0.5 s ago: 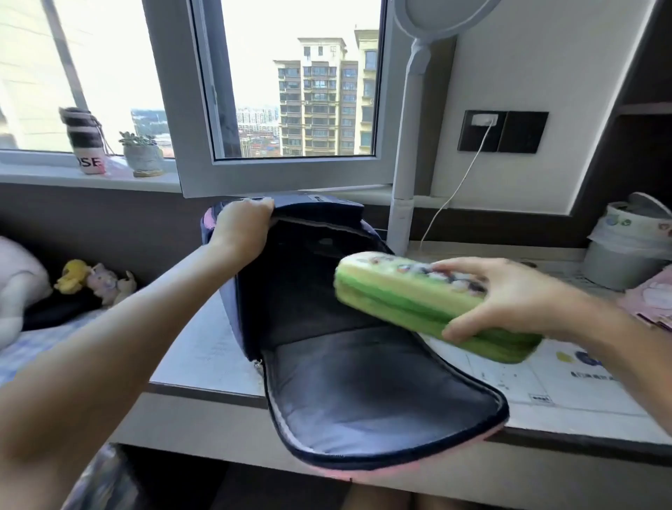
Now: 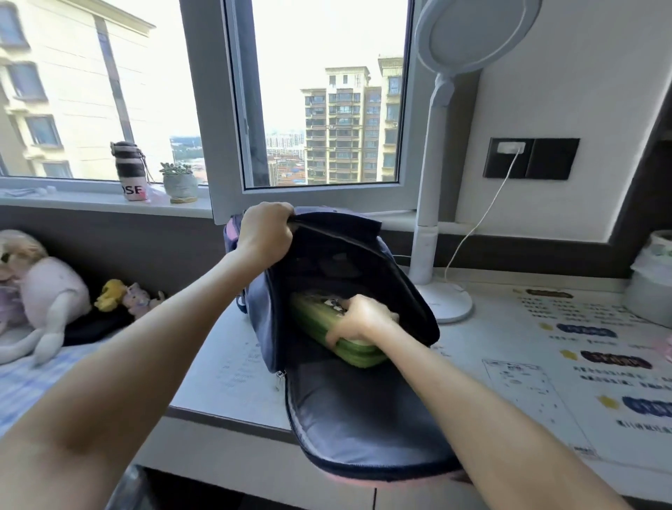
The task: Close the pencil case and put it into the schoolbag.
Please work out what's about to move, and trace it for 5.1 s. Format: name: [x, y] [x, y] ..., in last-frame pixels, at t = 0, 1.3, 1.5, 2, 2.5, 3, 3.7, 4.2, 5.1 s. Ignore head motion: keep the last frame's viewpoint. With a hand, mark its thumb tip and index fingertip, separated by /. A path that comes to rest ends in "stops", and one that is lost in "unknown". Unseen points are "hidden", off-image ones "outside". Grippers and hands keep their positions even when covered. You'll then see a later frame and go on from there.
green pencil case: [342, 328] [338, 336] [329, 332] [327, 332] hidden hidden hidden hidden hidden
navy and pink schoolbag: [332, 307] [330, 329] [328, 325] [324, 329] [326, 324] [322, 313] [325, 312] [324, 306] [329, 309]
left hand: [288, 221]/[290, 220] [274, 247]/[280, 242] [289, 261]/[292, 261] [217, 362]/[221, 365] [254, 436]/[242, 398] [271, 419]/[248, 403] [218, 383]/[227, 338] [280, 359]/[250, 301] [262, 348]/[234, 355]
right hand: [323, 346]/[343, 313] [361, 377]/[342, 337] [341, 347]/[333, 330] [519, 389]/[457, 394] [427, 325]/[432, 328] [290, 398]/[281, 341] [252, 389]/[260, 390] [245, 288]/[257, 297] [414, 248]/[422, 258]

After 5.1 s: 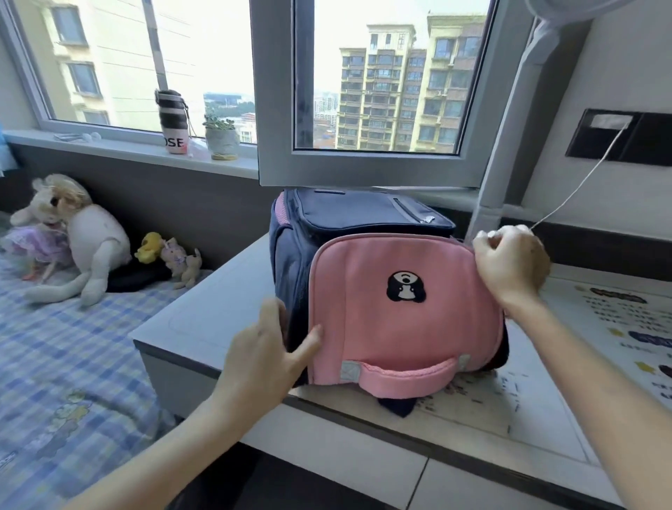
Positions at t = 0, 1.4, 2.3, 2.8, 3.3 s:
navy and pink schoolbag: [385, 289] [372, 293] [383, 308] [301, 289] [286, 264]
left hand: [319, 325]/[290, 329] [459, 239]/[448, 232] [354, 250]/[344, 257] [331, 242]/[320, 247] [335, 209]/[322, 209]
right hand: [489, 232]/[494, 244] [515, 353]/[529, 374] [426, 373]/[476, 313] [383, 319]/[392, 276] [389, 294]/[400, 255]

